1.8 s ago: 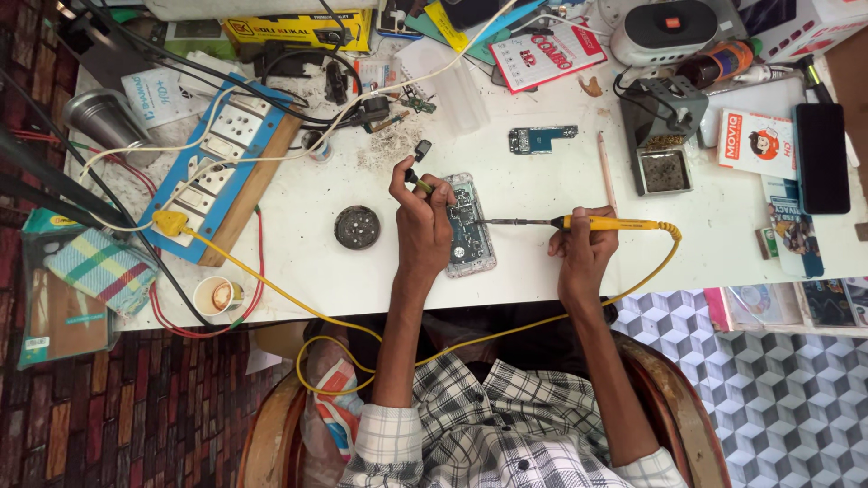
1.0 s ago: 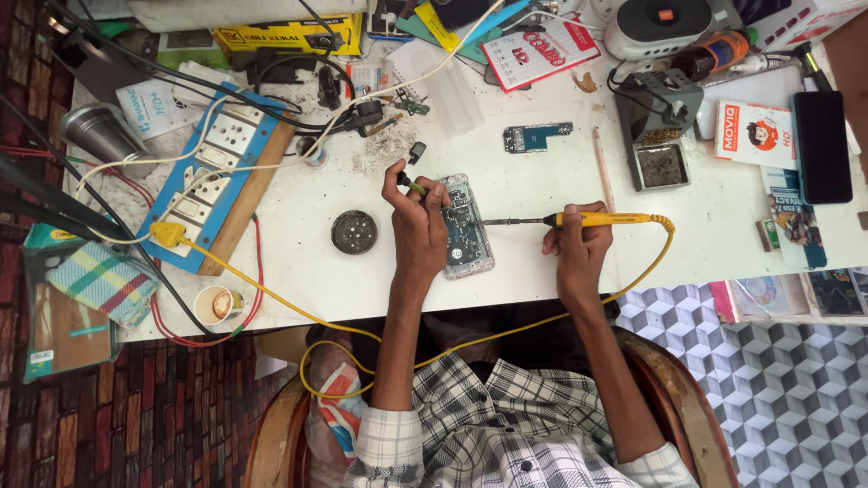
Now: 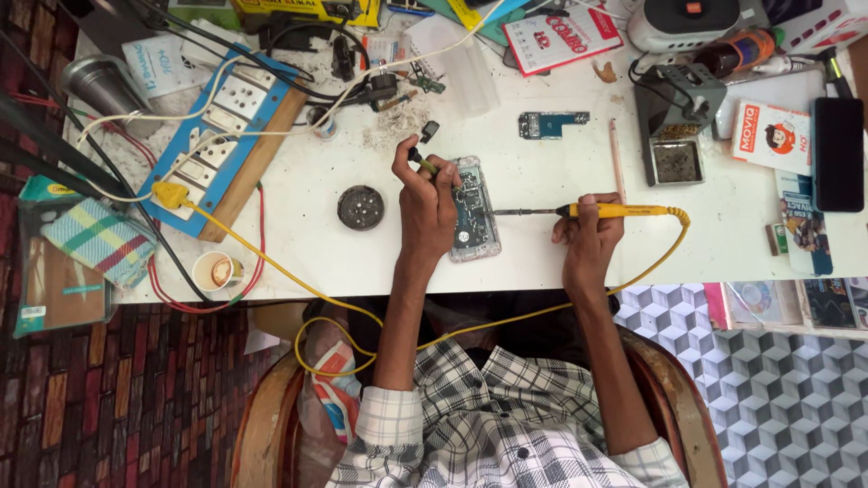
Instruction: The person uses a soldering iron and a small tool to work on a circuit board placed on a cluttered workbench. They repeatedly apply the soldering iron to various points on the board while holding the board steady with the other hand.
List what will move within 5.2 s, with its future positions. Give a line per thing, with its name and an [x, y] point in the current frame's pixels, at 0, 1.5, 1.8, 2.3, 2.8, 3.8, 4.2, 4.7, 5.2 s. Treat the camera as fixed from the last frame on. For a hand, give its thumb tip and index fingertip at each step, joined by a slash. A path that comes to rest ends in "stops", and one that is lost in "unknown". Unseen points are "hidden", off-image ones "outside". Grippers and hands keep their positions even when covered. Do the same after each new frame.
yellow soldering iron: [591, 210] [593, 210] [597, 211] [621, 218] [600, 208] [589, 204] stops
right hand: [588, 195]/[584, 207] [591, 194]/[586, 208] [596, 196]/[591, 208] [641, 210]/[619, 212] [601, 192]/[598, 200] [586, 188]/[582, 200] [586, 186]/[580, 199] stops

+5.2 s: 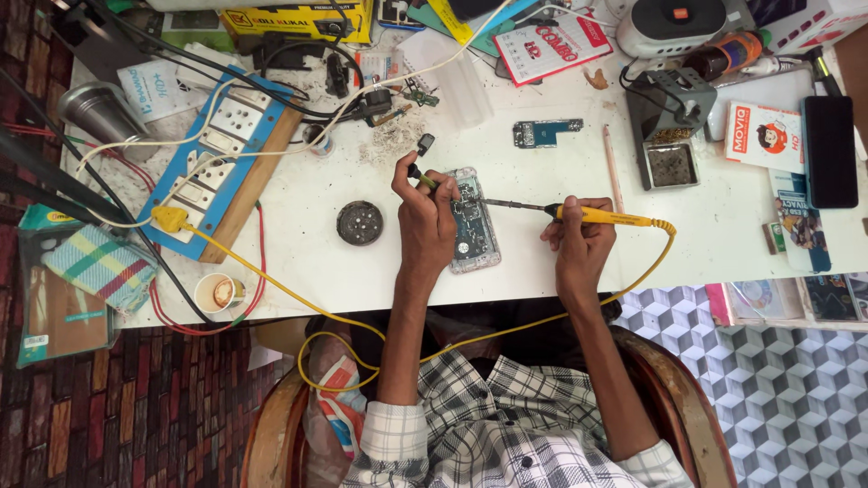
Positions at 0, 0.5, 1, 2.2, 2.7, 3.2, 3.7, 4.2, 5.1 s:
yellow soldering iron: [578, 213] [574, 211] [589, 211] [601, 210] [602, 212] [596, 206] [590, 210] stops
right hand: [573, 200]/[569, 211] [568, 197]/[563, 208] [593, 196]/[583, 207] [603, 201]/[593, 205] [606, 196]/[595, 211] [594, 188]/[594, 201] [584, 193]/[586, 206] stops

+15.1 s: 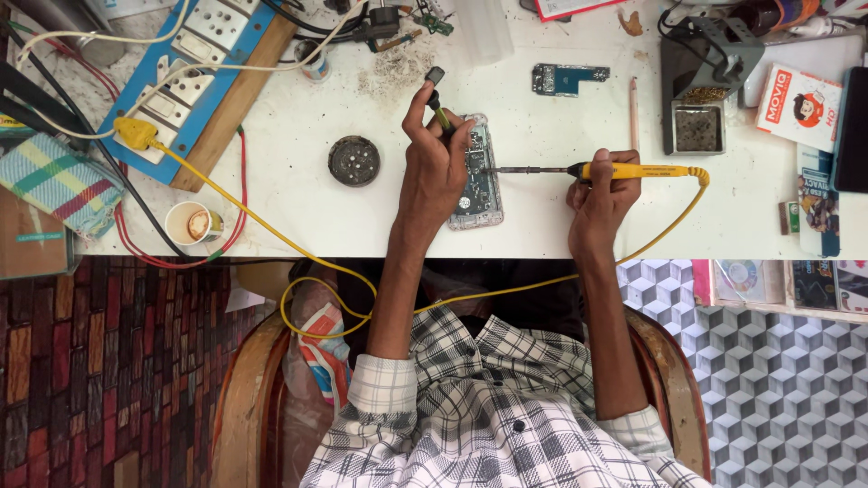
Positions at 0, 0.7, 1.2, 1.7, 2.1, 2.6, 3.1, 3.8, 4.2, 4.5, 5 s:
green and black screwdriver: [443, 119] [444, 119] [445, 119] [444, 117] [452, 124] [444, 118] [435, 119] [422, 108] [419, 104] [434, 104] [445, 110]
left hand: [465, 127]/[423, 83] [463, 125]/[424, 83] [465, 125]/[426, 83] [465, 126]/[426, 82] [471, 132]/[434, 88] [463, 123]/[425, 81] [455, 115]/[415, 88] [440, 103]/[399, 80] [425, 93]/[396, 76] [448, 102]/[415, 70] [458, 110]/[428, 76]

